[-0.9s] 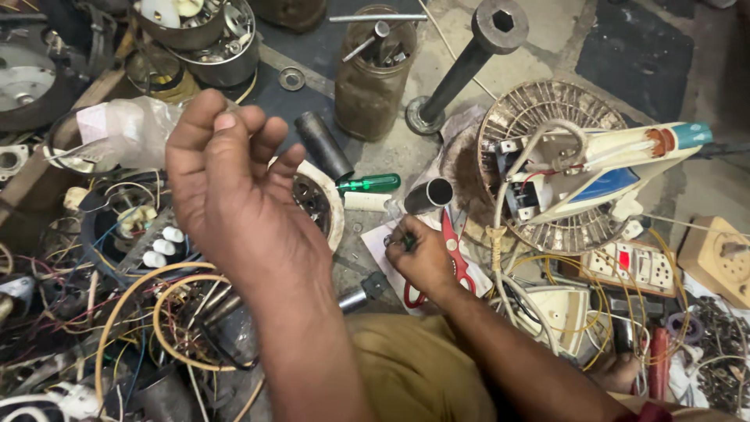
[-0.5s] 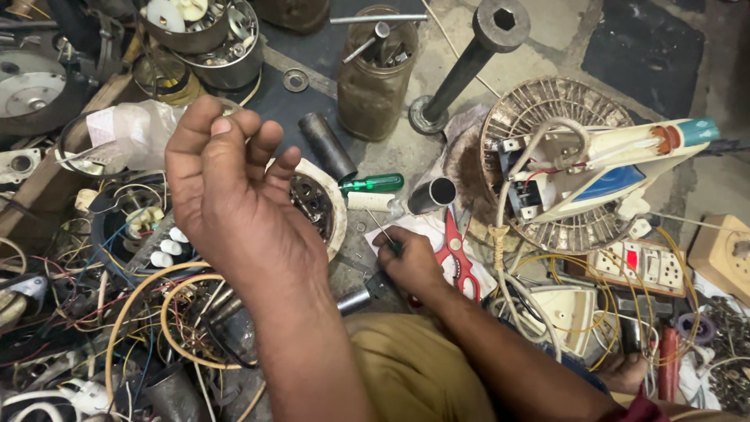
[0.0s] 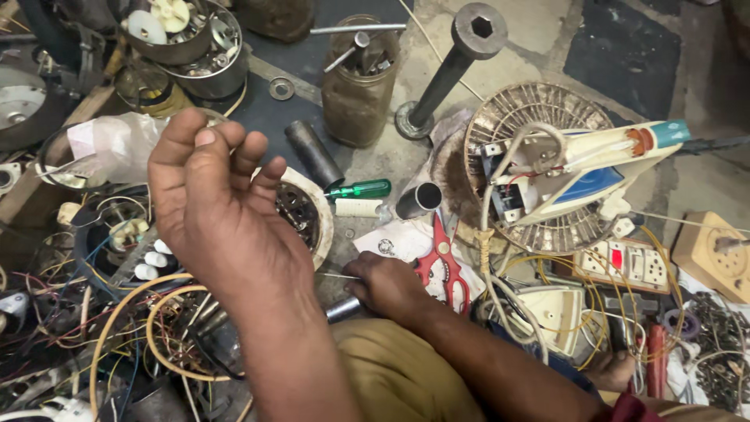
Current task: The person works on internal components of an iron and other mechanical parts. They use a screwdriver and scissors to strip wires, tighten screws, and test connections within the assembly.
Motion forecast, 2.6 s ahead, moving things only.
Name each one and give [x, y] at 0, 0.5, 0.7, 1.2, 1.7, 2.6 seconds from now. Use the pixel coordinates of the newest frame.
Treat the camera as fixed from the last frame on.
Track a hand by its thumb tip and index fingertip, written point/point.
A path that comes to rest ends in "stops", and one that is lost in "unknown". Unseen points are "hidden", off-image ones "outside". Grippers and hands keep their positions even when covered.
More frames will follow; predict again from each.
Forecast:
small green-handled screwdriver: [355, 279] [370, 264] [394, 253] [360, 263] [489, 313] [594, 318]
left hand: [203, 136]/[191, 119] [195, 139]/[183, 120] [192, 139]/[179, 119] [212, 140]/[199, 121] [274, 142]/[258, 121] [384, 248]/[379, 231]
right hand: [352, 289]/[348, 274] [368, 279]/[364, 265] [380, 264]/[380, 256] [363, 271]/[363, 261] [488, 311]/[484, 303] [574, 334]/[560, 316]

